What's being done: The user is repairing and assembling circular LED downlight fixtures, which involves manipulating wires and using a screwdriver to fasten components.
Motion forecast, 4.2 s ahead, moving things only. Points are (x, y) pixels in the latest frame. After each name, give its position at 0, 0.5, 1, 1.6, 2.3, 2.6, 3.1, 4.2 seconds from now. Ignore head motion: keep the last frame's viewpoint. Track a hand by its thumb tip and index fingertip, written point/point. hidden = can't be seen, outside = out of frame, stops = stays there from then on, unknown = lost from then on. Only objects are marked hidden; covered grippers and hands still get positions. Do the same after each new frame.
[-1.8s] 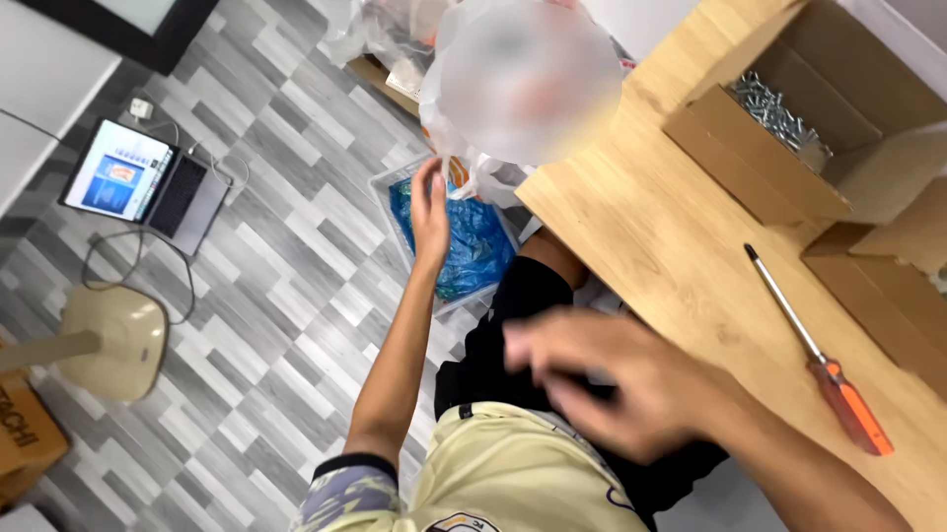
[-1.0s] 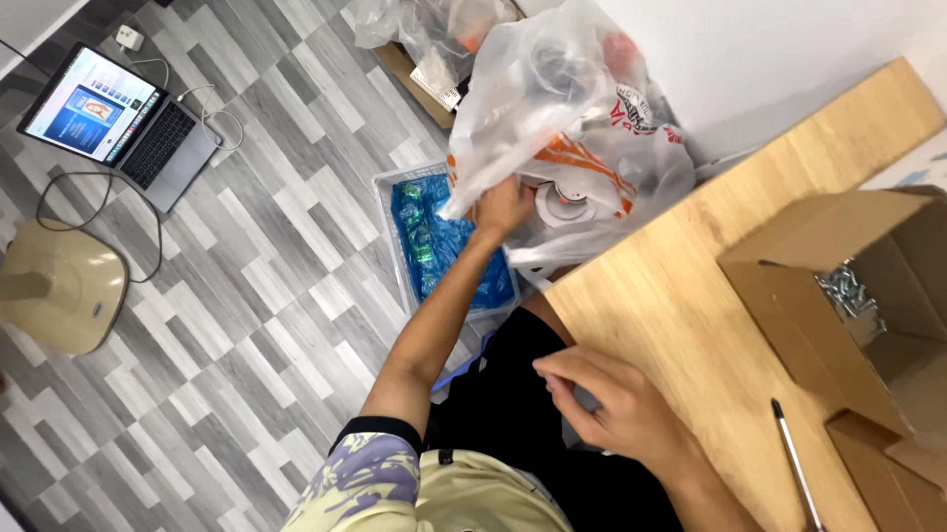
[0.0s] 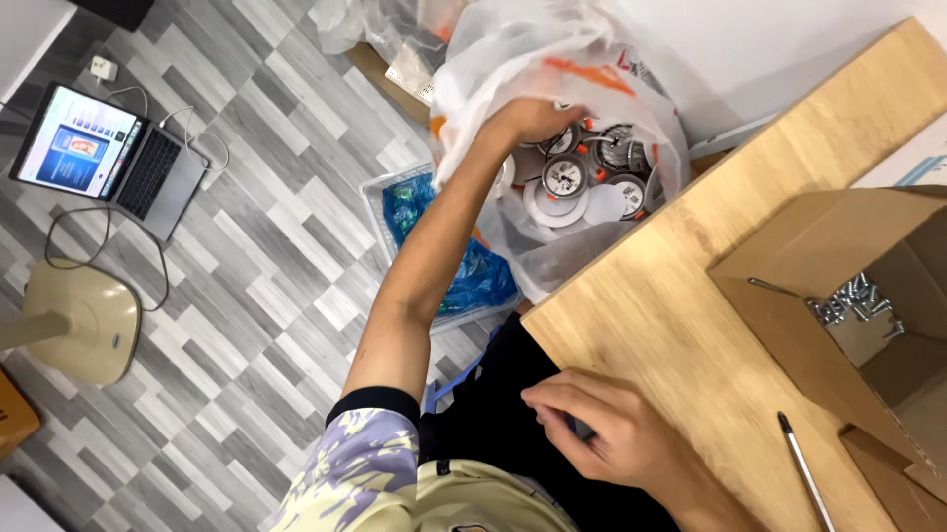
white plastic bag with orange print: (559, 133) (550, 137) (540, 129) (572, 202) stops
round LED downlight with wired driver: hidden hidden hidden (477, 207) (417, 229) outside (682, 473) (735, 490)
left hand: (586, 106)/(586, 117) (522, 160)/(520, 156) (539, 144)/(528, 137) (475, 177)/(495, 148) (352, 244)/(449, 146) outside outside/(758, 531) outside/(771, 463)
right hand: (540, 404)/(525, 395) (538, 406)/(524, 399) (539, 395)/(517, 388) (543, 410)/(528, 400) (564, 395)/(555, 362) (543, 454)/(621, 349) outside/(840, 506) outside

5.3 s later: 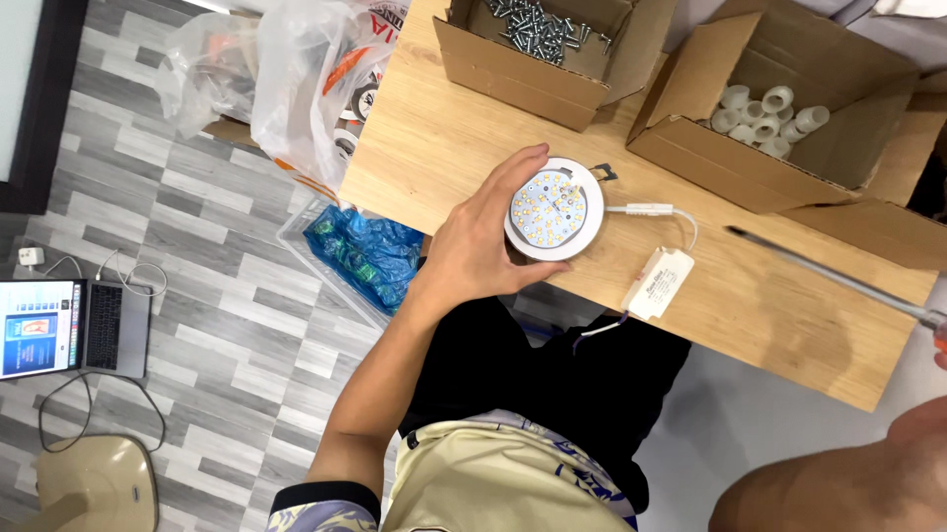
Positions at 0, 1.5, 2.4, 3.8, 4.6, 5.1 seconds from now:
orange-handled screwdriver: (925, 315) (638, 228) (638, 207) (665, 214) (628, 224) (619, 223)
left hand: (565, 271)/(543, 160) (572, 268)/(546, 195) stops
right hand: outside/(922, 331) (699, 251)/(747, 146) (693, 198)/(729, 105) (700, 223)/(777, 125) (672, 230)/(779, 164) (650, 226)/(732, 158)

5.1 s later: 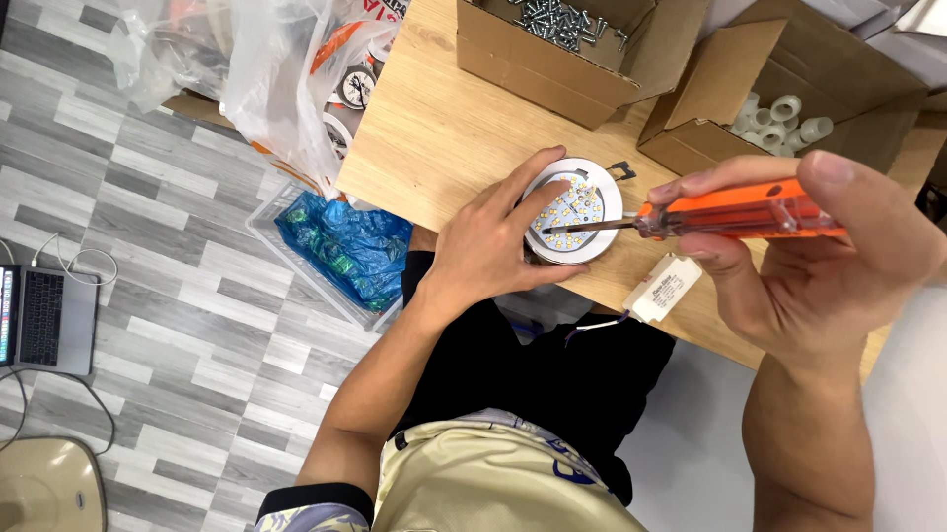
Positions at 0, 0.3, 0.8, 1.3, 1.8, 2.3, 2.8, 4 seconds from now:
orange-handled screwdriver: (658, 220) (645, 225) (620, 232) (619, 227) (617, 220) (630, 221) (701, 170) (651, 168)
left hand: (584, 264)/(560, 191) (584, 265)/(559, 189) (584, 262)/(561, 187) (587, 263)/(560, 188) (585, 265)/(562, 188) (586, 263)/(559, 189) (581, 267)/(545, 195) (581, 270)/(541, 174)
right hand: (695, 225)/(815, 157) (658, 251)/(763, 172) (609, 265)/(675, 177) (612, 256)/(675, 188) (660, 250)/(672, 136) (631, 226)/(694, 142) (745, 161)/(900, 77) (678, 167)/(797, 77)

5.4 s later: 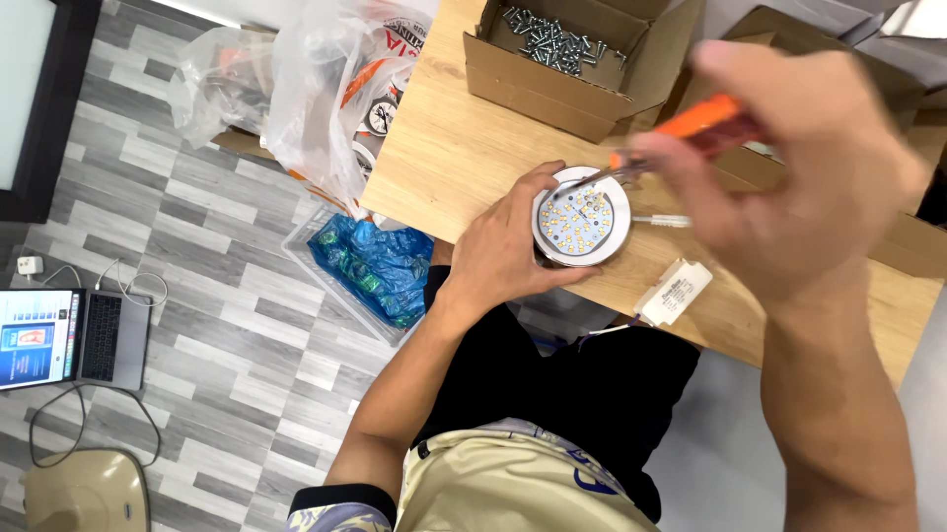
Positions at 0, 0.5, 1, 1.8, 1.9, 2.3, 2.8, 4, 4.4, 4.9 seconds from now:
round LED downlight with wired driver: (582, 216) (580, 218) (585, 216) (594, 215) (593, 216) (634, 206) (634, 205) (626, 223) (613, 235) (615, 237)
orange-handled screwdriver: (633, 160) (875, 269) (781, 255) (755, 244) stops
left hand: (591, 274)/(550, 181) (590, 274)/(553, 169) (599, 271)/(562, 171) (608, 264)/(576, 176) (608, 265)/(578, 177) (657, 265)/(625, 155) (631, 233)/(621, 149) (610, 210)/(623, 170) (609, 213)/(628, 191) (607, 213)/(628, 197)
right hand: (630, 143)/(729, 62) outside/(922, 285) (831, 283)/(876, 291) (648, 250)/(673, 220) (636, 234)/(656, 200) (655, 241)/(663, 226) (669, 233)/(667, 224) (677, 230)/(667, 224) (662, 240)/(659, 226) (663, 242)/(659, 224)

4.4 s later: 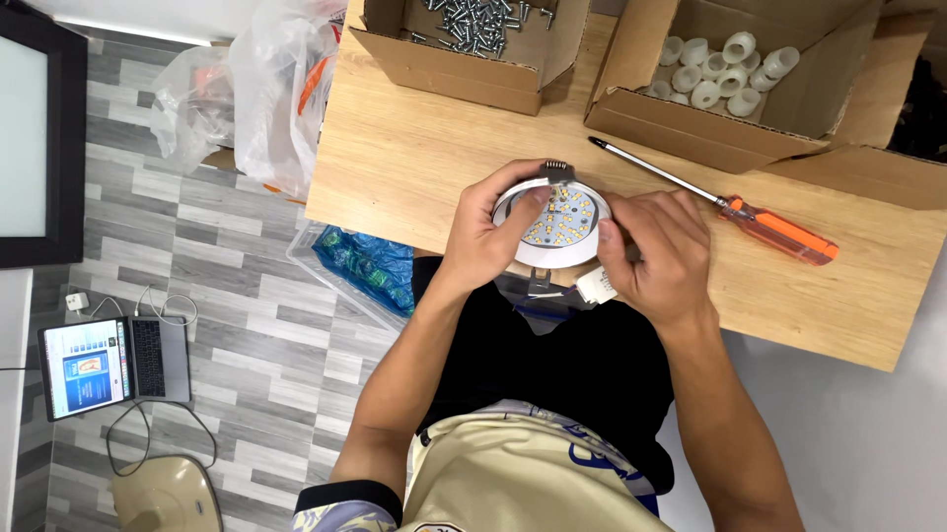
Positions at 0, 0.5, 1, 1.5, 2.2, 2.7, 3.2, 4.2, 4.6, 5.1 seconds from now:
round LED downlight with wired driver: (552, 219) (553, 221) (552, 223) (552, 224) (549, 227) (550, 228) (549, 228) (546, 230) (548, 230) (577, 228)
left hand: (546, 196)/(561, 169) (545, 196)/(562, 176) (542, 198)/(557, 185) (544, 204)/(559, 184) (538, 209)/(550, 195) (540, 212)/(558, 189) (539, 213)/(549, 198) (534, 213)/(546, 203) (540, 211)/(548, 200) (549, 225)/(564, 150)
right hand: (600, 218)/(600, 202) (600, 222)/(598, 201) (596, 227)/(595, 205) (598, 227)/(595, 206) (593, 230)/(590, 207) (594, 231)/(592, 206) (594, 231)/(590, 208) (591, 233)/(586, 210) (593, 231)/(590, 207) (637, 208)/(623, 195)

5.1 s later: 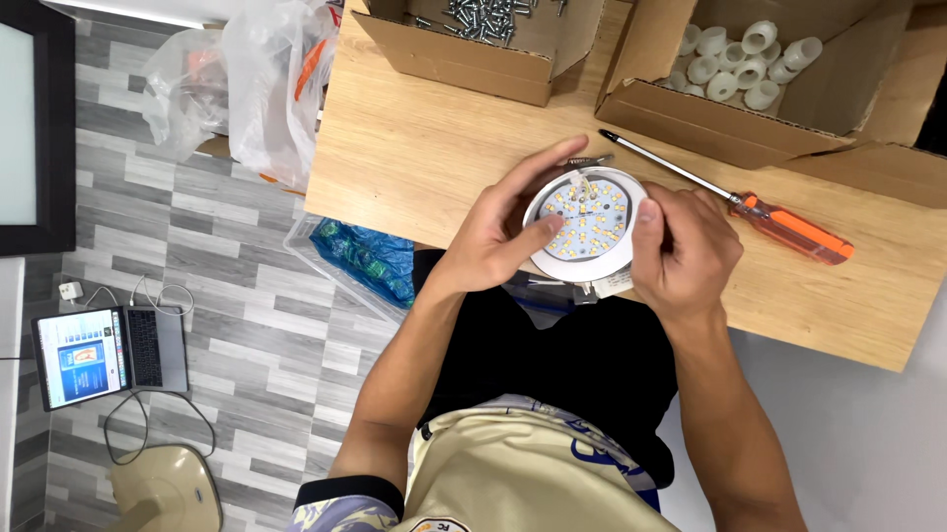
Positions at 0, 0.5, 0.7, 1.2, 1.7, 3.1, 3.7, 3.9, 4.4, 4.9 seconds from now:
round LED downlight with wired driver: (586, 223) (591, 216) (591, 215) (592, 215) (581, 217) (568, 173) (572, 168) (568, 170) (570, 166) (578, 161)
left hand: (558, 221)/(574, 142) (582, 319)/(580, 144) (581, 318)/(576, 145) (580, 299)/(569, 142) (565, 298)/(557, 138) (590, 233)/(539, 103) (596, 222)/(537, 107) (593, 222)/(536, 110) (594, 220)/(531, 104) (553, 196)/(528, 104)
right hand: (649, 203)/(633, 189) (661, 198)/(647, 186) (659, 197)/(646, 185) (662, 197)/(648, 184) (629, 210)/(615, 168) (587, 232)/(602, 188) (595, 223)/(595, 216) (596, 224)/(596, 216) (593, 219)/(602, 223) (590, 216)/(591, 218)

